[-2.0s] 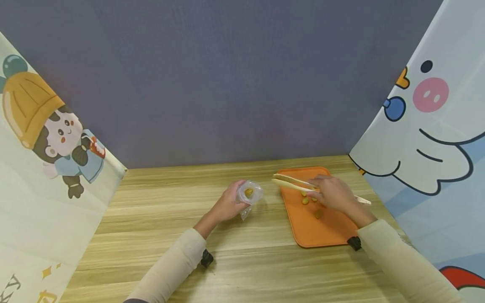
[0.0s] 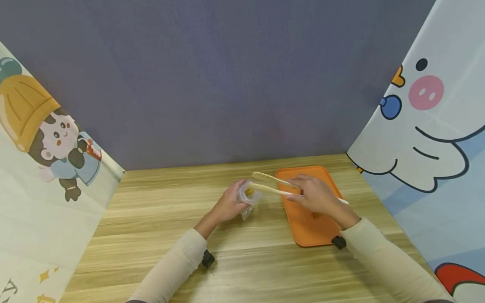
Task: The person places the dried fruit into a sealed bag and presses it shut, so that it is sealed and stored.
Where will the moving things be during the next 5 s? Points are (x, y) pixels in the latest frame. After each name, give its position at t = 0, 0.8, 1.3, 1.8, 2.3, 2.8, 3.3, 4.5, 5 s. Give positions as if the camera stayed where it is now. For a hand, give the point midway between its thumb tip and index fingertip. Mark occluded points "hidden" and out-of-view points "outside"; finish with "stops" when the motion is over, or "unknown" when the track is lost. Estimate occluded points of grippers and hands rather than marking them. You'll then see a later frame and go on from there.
cream plastic tongs: (296, 189) (312, 193) (327, 200) (341, 207) (356, 213) (363, 218) (365, 220) (357, 212) (347, 208)
yellow dried fruit piece: (316, 215) (316, 215) (316, 215) (316, 215) (316, 215) (316, 215) (316, 210) (311, 200) (303, 196)
right hand: (289, 191) (305, 193) (320, 198) (333, 207) (347, 214) (353, 220) (356, 221) (349, 212) (340, 208)

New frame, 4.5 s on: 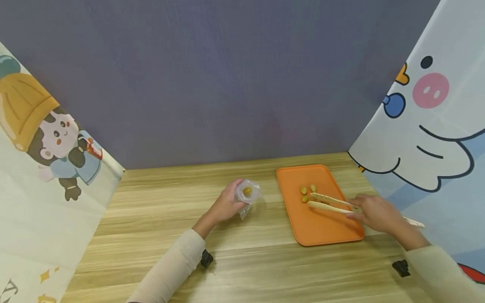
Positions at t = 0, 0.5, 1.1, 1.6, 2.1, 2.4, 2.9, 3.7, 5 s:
cream plastic tongs: (359, 211) (349, 208) (331, 201) (315, 195) (304, 193) (301, 192) (298, 190) (315, 193) (341, 208)
yellow dried fruit piece: (314, 199) (306, 195) (288, 189) (273, 186) (262, 185) (260, 185) hidden hidden hidden
right hand: (352, 212) (342, 208) (324, 202) (308, 197) (298, 195) (295, 194) (292, 191) (309, 194) (333, 208)

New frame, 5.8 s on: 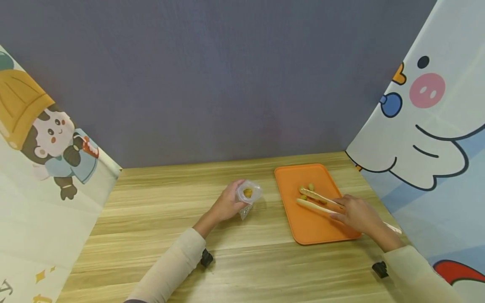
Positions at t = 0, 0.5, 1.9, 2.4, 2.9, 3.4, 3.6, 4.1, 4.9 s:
cream plastic tongs: (343, 211) (344, 211) (342, 207) (337, 201) (326, 195) (314, 192) (309, 191) (299, 191) (298, 190)
yellow dried fruit piece: (303, 198) (303, 197) (300, 190) (294, 184) (284, 180) (272, 179) (268, 178) (259, 180) (253, 189)
right hand: (336, 211) (336, 211) (334, 205) (329, 199) (319, 195) (306, 193) (302, 193) (293, 193) (293, 191)

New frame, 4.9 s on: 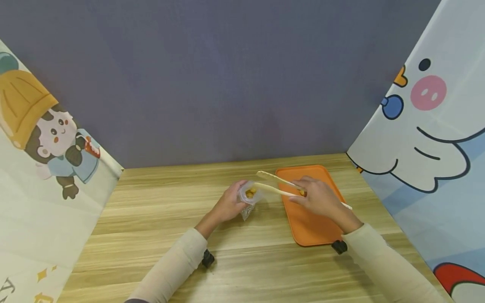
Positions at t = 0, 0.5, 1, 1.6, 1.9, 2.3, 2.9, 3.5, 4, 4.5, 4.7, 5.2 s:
cream plastic tongs: (299, 191) (312, 191) (323, 194) (333, 200) (336, 202) (339, 203) (338, 203) (339, 203) (340, 203) (338, 202) (337, 201) (334, 200)
right hand: (293, 192) (305, 191) (316, 192) (324, 197) (328, 199) (331, 201) (331, 202) (331, 202) (331, 201) (330, 201) (330, 200) (327, 199)

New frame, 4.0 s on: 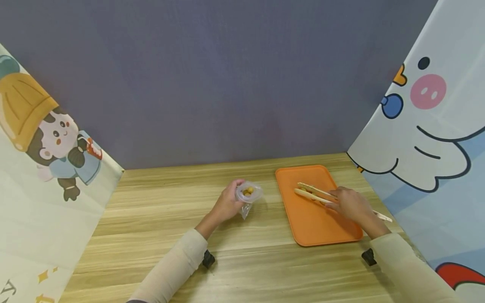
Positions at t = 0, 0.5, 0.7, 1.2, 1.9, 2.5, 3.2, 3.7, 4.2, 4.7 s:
cream plastic tongs: (339, 203) (338, 202) (337, 201) (334, 200) (326, 197) (317, 195) (305, 194) (297, 193) (292, 193) (298, 194)
yellow dried fruit piece: (302, 189) (300, 187) (299, 186) (296, 185) (287, 183) (278, 182) (266, 182) (259, 183) (252, 193) hidden
right hand: (331, 202) (330, 201) (330, 200) (327, 199) (320, 197) (310, 196) (298, 195) (290, 195) (285, 195) (292, 195)

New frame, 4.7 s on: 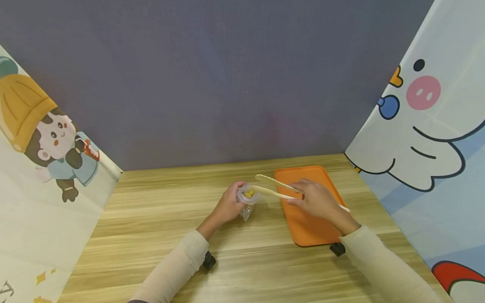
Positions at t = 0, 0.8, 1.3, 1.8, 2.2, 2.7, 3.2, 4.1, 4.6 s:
cream plastic tongs: (296, 194) (315, 196) (328, 200) (339, 205) (346, 210) (356, 214) (363, 218) (366, 219) (363, 216)
right hand: (290, 195) (309, 196) (320, 199) (332, 203) (339, 207) (348, 212) (355, 217) (356, 217) (353, 214)

